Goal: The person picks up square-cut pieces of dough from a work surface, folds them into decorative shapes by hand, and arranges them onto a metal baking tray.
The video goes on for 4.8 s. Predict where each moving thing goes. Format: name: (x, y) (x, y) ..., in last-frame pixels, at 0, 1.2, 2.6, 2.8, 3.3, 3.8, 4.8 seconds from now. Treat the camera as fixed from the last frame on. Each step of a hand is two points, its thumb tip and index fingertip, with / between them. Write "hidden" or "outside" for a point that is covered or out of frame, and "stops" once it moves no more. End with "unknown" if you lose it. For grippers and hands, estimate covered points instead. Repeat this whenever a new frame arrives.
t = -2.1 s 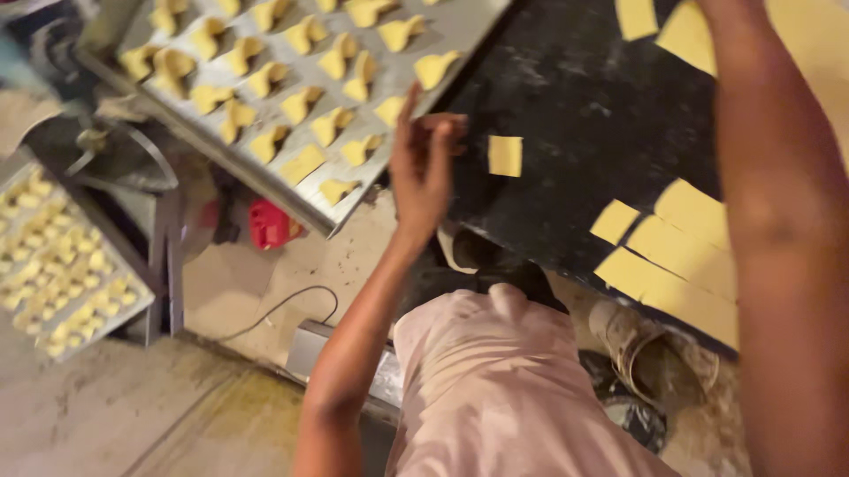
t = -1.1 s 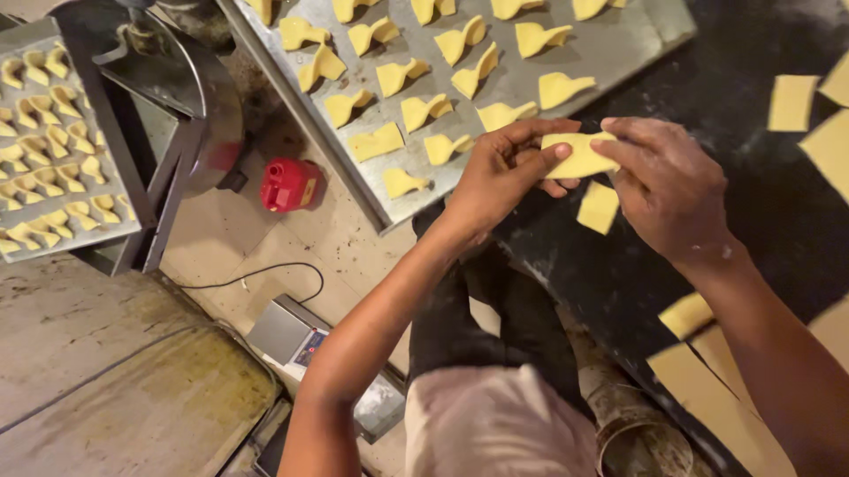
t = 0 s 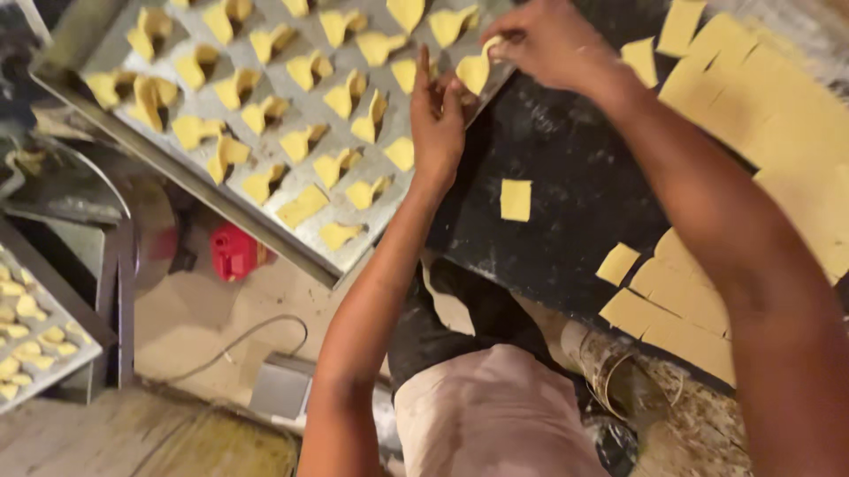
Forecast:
metal baking tray of folded dough: (272, 113) (261, 167) outside outside hidden hidden hidden
rectangular yellow dough piece: (475, 69) (442, 124) hidden hidden hidden hidden hidden
left hand: (455, 82)/(420, 43) (239, 300)/(260, 298) (53, 323)/outside (47, 303)/outside (351, 268)/(355, 232) (467, 374)/(485, 359) outside
right hand: (489, 54)/(482, 40) (466, 80)/(459, 57) (183, 263)/(194, 244) (291, 283)/(293, 269) (507, 466)/(521, 468) outside outside

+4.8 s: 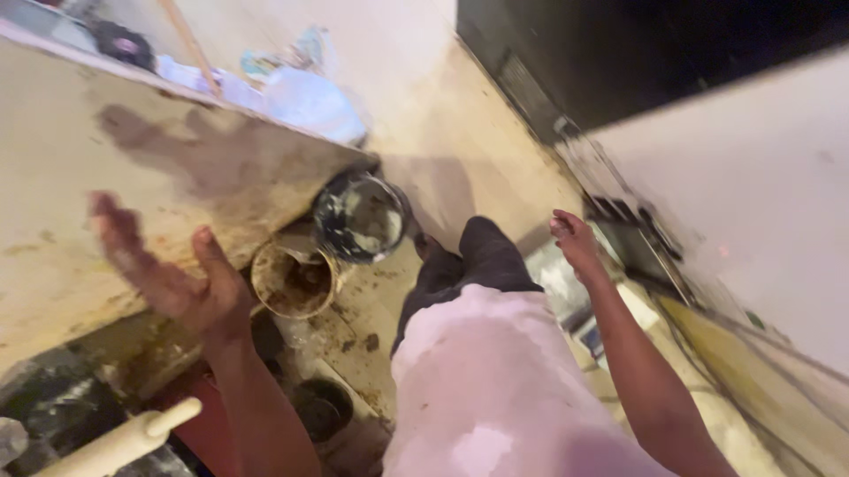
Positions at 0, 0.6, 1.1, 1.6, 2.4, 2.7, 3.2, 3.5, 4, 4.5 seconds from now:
left hand: (202, 227)/(114, 217) outside unknown
right hand: (549, 221)/(552, 212) outside outside outside (252, 307)/(274, 328) (257, 438)/(279, 445) outside outside outside outside

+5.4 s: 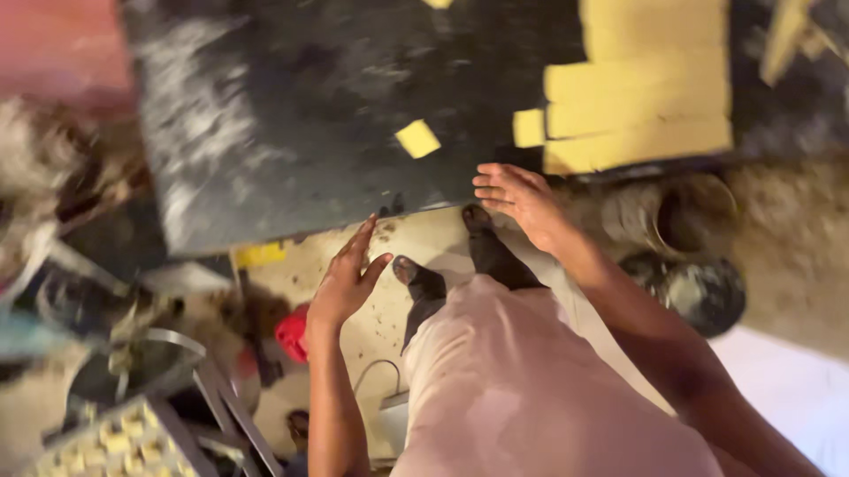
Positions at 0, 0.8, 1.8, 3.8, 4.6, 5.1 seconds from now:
flat yellow dough square: outside outside outside (473, 119) (396, 137) (325, 150)
metal dough scraper: hidden hidden hidden hidden outside (318, 87)
left hand: (392, 255)/(373, 213) (583, 144)/(574, 102) outside (462, 109)/(458, 103) (384, 137)/(368, 114) (324, 155)/(286, 122)
right hand: (504, 169)/(484, 167) (628, 86)/(665, 46) (623, 75)/(655, 36) unknown

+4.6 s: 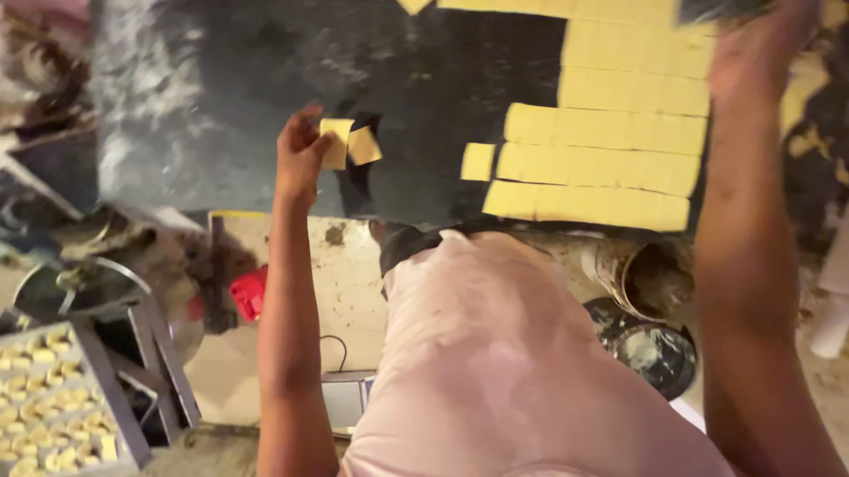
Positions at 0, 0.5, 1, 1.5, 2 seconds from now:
flat yellow dough square: (334, 142) (265, 136) (242, 134) stops
metal dough scraper: (716, 12) (256, 75) (252, 79) (246, 78) (291, 50)
left hand: (328, 137)/(317, 110) (277, 138)/(241, 98) (271, 138)/(240, 106) (272, 139)/(244, 105) (274, 138)/(249, 107)
right hand: outside (259, 70)/(266, 41) (248, 76)/(257, 56) (245, 76)/(255, 63) (282, 42)/(296, 32)

